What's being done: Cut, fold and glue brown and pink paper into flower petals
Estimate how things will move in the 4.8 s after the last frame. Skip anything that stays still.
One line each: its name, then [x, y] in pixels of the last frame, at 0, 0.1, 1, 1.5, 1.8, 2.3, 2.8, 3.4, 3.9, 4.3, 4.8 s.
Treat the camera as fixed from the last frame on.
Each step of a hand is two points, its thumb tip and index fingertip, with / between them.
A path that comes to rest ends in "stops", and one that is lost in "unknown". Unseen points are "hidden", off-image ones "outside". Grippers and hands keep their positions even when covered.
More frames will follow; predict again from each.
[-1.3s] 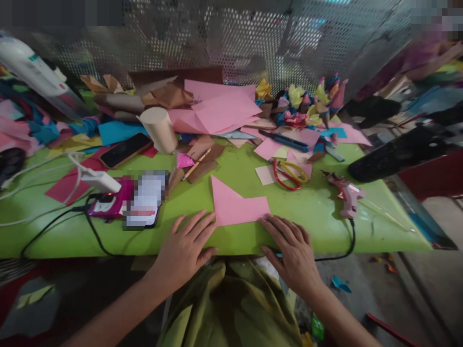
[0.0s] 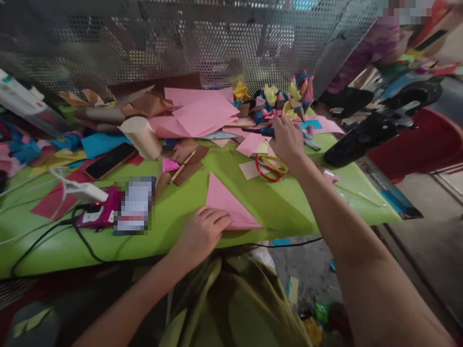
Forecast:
blue and black utility knife: [271, 133] [275, 138] [293, 227] [290, 234] [287, 232] [286, 235] [283, 239] [280, 243] [270, 239] [269, 236] [260, 237]
left hand: [219, 226]/[232, 225] [220, 229]/[232, 227] [226, 218]/[226, 219] [229, 209]/[225, 215] [226, 206]/[238, 199] [243, 231]/[255, 216] [244, 237]/[257, 216] [245, 239]/[256, 215] [247, 234]/[253, 209] [243, 221]/[252, 199] [234, 223]/[246, 207]
right hand: [273, 139]/[266, 127] [279, 148]/[271, 134] [294, 232]/[277, 222] [289, 242]/[272, 224] [290, 242]/[273, 223] [289, 244]/[274, 229] [290, 249]/[274, 233] [283, 249]/[269, 233] [274, 246]/[262, 228] [276, 241]/[267, 228] [269, 244]/[259, 227]

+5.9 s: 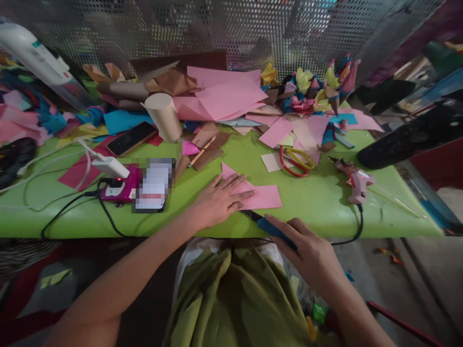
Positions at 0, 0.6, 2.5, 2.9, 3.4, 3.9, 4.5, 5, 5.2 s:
pink paper sheet: [245, 192] [244, 194] [239, 152] [234, 145] [238, 141] [243, 135] [240, 138] [231, 135] [229, 136]
blue and black utility knife: [271, 228] [267, 229] hidden [286, 118] stops
left hand: [242, 204]/[254, 192] [239, 201]/[253, 190] [241, 142]/[233, 150] [233, 137]/[230, 148] [235, 138]/[229, 154] [231, 144]/[226, 135] [233, 140]/[236, 138] [206, 128]/[212, 132] [218, 130]/[214, 130]
right hand: [274, 234]/[264, 217] [269, 236]/[260, 218] [300, 110]/[305, 106] [246, 147]/[250, 151] [249, 140]/[261, 149] [255, 135]/[265, 148] [250, 138]/[261, 150] [252, 136]/[258, 144] [253, 138]/[260, 144]

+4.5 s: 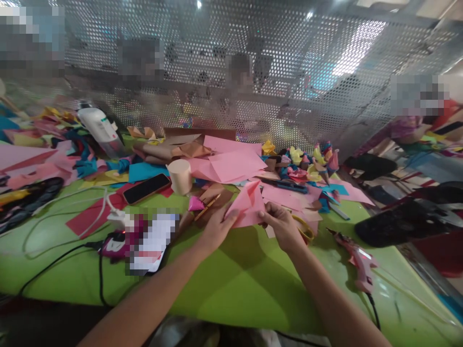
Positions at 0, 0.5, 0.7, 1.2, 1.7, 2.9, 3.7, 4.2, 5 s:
pink paper sheet: [247, 206] [239, 202] [237, 203] [240, 210] [239, 261] [243, 259] [243, 258] [243, 259] [241, 255]
left hand: [240, 209]/[243, 203] [219, 195]/[222, 194] [229, 200]/[224, 193] [226, 203]/[224, 202] [223, 261]/[225, 231] [224, 256]/[224, 244] [218, 262]/[223, 257] [218, 260]/[224, 254] [217, 253]/[223, 250]
right hand: [256, 211]/[266, 219] [258, 208]/[262, 211] [259, 208]/[264, 212] [260, 218]/[261, 194] [270, 279]/[252, 274] [267, 267]/[258, 263] [265, 264]/[256, 255] [266, 265]/[257, 254] [265, 261]/[256, 250]

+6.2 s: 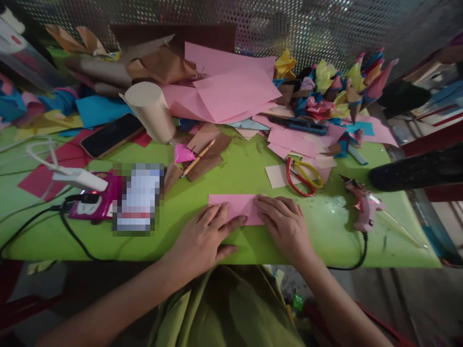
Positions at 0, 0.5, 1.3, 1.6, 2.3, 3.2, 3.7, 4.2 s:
pink paper sheet: [237, 209] [238, 207] [238, 210] [237, 211] [232, 211] [224, 211] [229, 208] [235, 216]
left hand: [234, 246]/[244, 217] [234, 247]/[239, 216] [207, 251]/[215, 224] [207, 250]/[217, 224] [199, 234]/[208, 206] [214, 228]/[227, 203] [227, 236]/[233, 190] [217, 216]/[248, 190]
right hand: [262, 211]/[252, 200] [246, 251]/[242, 222] [253, 248]/[246, 223] [271, 237]/[264, 218] [240, 209]/[232, 199] [245, 197]/[232, 196] [246, 204]/[232, 204] [249, 211]/[240, 218]

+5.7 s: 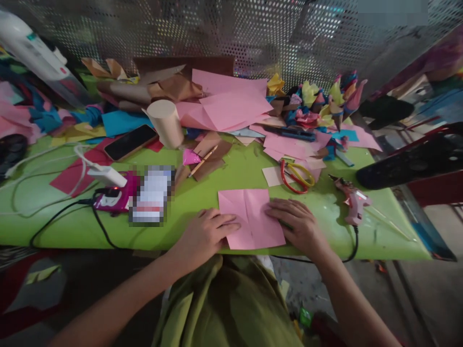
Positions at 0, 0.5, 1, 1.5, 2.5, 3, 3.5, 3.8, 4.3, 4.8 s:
pink paper sheet: [250, 218] [246, 207] stops
left hand: [227, 236]/[240, 228] [227, 220]/[234, 220] [222, 206]/[224, 203] [220, 203]/[227, 196] [221, 203]/[227, 199] [218, 207]/[230, 202] [232, 225]/[246, 210] [238, 237]/[248, 212] [235, 238]/[243, 213] [223, 242]/[231, 213]
right hand: [276, 218]/[264, 213] [273, 221]/[265, 223] [271, 211]/[274, 207] [270, 216]/[266, 209] [270, 216]/[263, 209] [269, 217]/[263, 210] [268, 215]/[263, 212] [271, 219]/[265, 205] [255, 247]/[254, 217] [241, 243]/[240, 219]

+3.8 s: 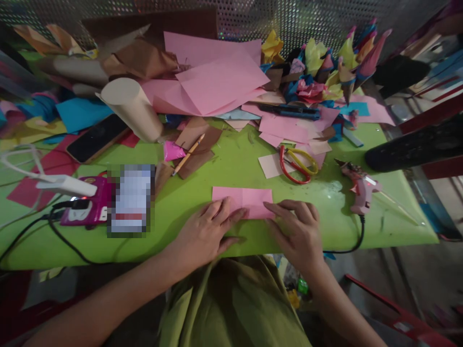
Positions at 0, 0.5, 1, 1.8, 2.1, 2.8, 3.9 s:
pink paper sheet: [242, 203] [242, 202] [242, 204] [239, 201] [243, 197] [220, 119] [231, 133]
left hand: [234, 237]/[243, 210] [230, 239]/[238, 211] [218, 245]/[224, 213] [214, 244]/[221, 215] [201, 235]/[207, 212] [238, 131]/[234, 117] [217, 144]/[220, 137]
right hand: [269, 218]/[262, 203] [253, 246]/[250, 218] [237, 246]/[234, 220] [254, 205]/[249, 185] [254, 200]/[254, 193] [233, 162]/[234, 146] [257, 144]/[261, 150]

